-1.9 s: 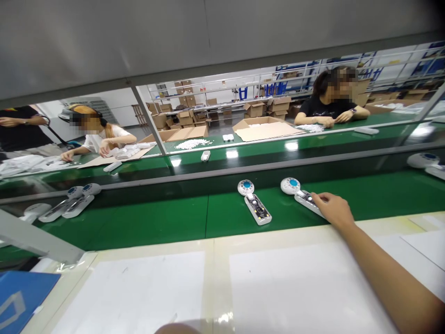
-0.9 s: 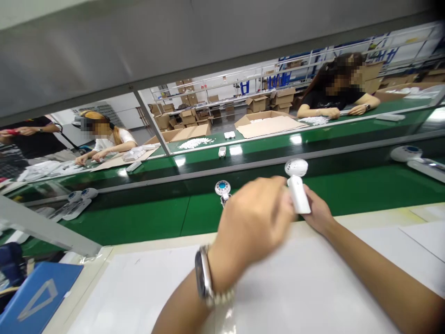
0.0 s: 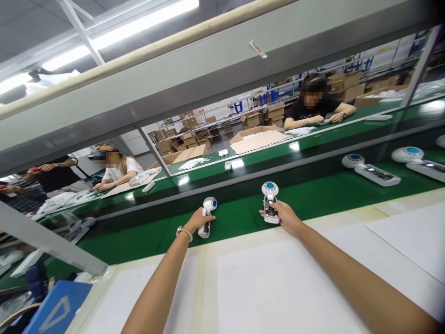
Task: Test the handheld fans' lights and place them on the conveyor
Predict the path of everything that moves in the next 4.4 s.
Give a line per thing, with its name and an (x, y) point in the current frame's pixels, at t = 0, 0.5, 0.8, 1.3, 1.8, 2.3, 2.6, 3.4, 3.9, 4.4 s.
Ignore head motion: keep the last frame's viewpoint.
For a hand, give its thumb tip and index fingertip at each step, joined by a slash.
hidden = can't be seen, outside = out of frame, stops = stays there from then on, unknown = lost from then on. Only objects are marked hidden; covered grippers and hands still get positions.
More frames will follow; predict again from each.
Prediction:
white handheld fan: (270, 202) (244, 225) (228, 223) (215, 216) (215, 218) (218, 218) (218, 218) (214, 218) stops
white handheld fan: (207, 217) (222, 227) (226, 233) (227, 231) (226, 231) (226, 231) (224, 231) (220, 229) (217, 228) (215, 227)
left hand: (212, 214)/(208, 214) (224, 225)/(225, 222) (229, 233)/(228, 226) (230, 233)/(228, 226) (231, 233)/(229, 226) (232, 235)/(230, 227) (232, 234)/(230, 227) (232, 240)/(229, 226) stops
right hand: (270, 205)/(268, 202) (251, 221)/(249, 215) (246, 225)/(245, 214) (246, 225)/(245, 215) (247, 224)/(246, 215) (248, 224)/(247, 216) (248, 225)/(247, 215) (247, 230)/(246, 215) stops

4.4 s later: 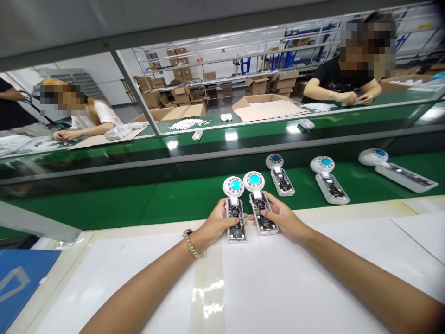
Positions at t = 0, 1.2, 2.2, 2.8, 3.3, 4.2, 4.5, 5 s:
white handheld fan: (260, 202) (360, 171) (325, 172) stops
white handheld fan: (235, 209) (182, 191) outside stops
white handheld fan: (280, 175) (280, 175) (280, 175) (210, 186) (218, 224) (223, 223) stops
white handheld fan: (329, 180) (329, 180) (259, 186) (263, 195) (262, 224) (251, 226) (251, 224) (253, 222)
left hand: (244, 219)/(237, 202) (184, 181)/(177, 181) (215, 192)/(214, 198) (220, 187)/(209, 182) (223, 221)/(223, 213) (228, 227)/(226, 213) stops
right hand: (259, 210)/(256, 192) (337, 166)/(326, 171) (253, 201)/(261, 179) (266, 194)/(255, 195) (258, 241)/(245, 212) (250, 224)/(245, 207) stops

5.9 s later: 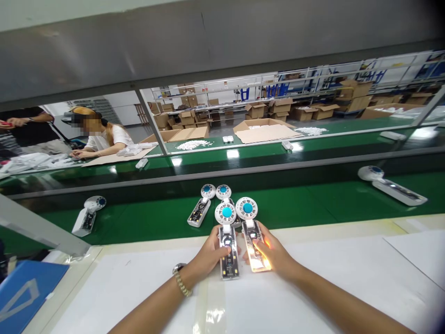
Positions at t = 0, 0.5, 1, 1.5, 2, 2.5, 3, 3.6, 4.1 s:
white handheld fan: (227, 240) (229, 240) (230, 241) (227, 238) (223, 240) (209, 264) (82, 245) stops
white handheld fan: (254, 235) (255, 234) (255, 236) (248, 234) (244, 238) (246, 280) (240, 207) stops
white handheld fan: (224, 196) (224, 196) (224, 196) (224, 196) (224, 196) (224, 196) (224, 196) (161, 219) (217, 228)
white handheld fan: (391, 186) (391, 186) (391, 186) (391, 186) (391, 186) (391, 186) (391, 186) (297, 215) (270, 226)
left hand: (235, 247)/(231, 231) (235, 247)/(231, 231) (235, 252)/(231, 231) (236, 251)/(231, 230) (236, 253)/(231, 231) (216, 228)/(234, 239) (182, 194)/(171, 193) (178, 213)/(173, 215) (224, 228)/(219, 221)
right hand: (252, 237)/(248, 224) (252, 236)/(249, 224) (251, 246)/(247, 224) (249, 245)/(246, 228) (250, 245)/(250, 221) (265, 227)/(250, 247) (280, 191)/(282, 189) (273, 206)/(277, 207) (261, 218)/(257, 207)

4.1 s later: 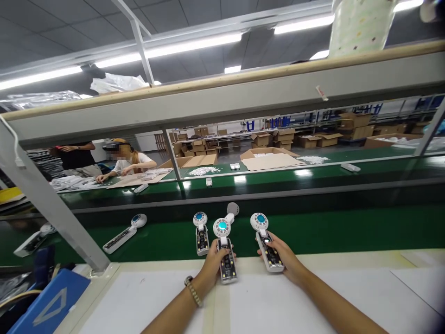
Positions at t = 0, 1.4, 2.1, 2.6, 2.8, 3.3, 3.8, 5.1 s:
white handheld fan: (266, 242) (253, 260) stops
left hand: (231, 251)/(227, 245) (232, 260)/(229, 247) (234, 262)/(232, 247) (236, 262)/(233, 249) (237, 263)/(234, 250) (236, 263)/(234, 249) (236, 263)/(234, 248) (238, 268)/(234, 249)
right hand: (266, 243)/(263, 232) (257, 257)/(258, 243) (257, 256)/(256, 243) (256, 258)/(255, 244) (256, 257)/(255, 244) (255, 256)/(254, 243) (256, 257)/(255, 244) (254, 264)/(253, 243)

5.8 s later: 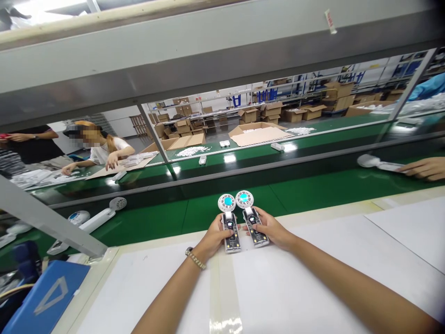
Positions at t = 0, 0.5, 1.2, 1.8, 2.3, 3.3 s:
white handheld fan: (229, 224) (229, 224) (219, 246) (197, 213) stops
white handheld fan: (252, 219) (252, 219) (257, 235) (216, 230) stops
left hand: (237, 232)/(231, 216) (236, 232)/(231, 217) (222, 212)/(238, 228) (218, 223)/(210, 215) (222, 234)/(212, 225) (223, 229)/(207, 219)
right hand: (251, 225)/(249, 209) (251, 225)/(249, 208) (259, 203)/(248, 217) (248, 202)/(255, 189) (250, 218)/(256, 208) (253, 222)/(257, 214)

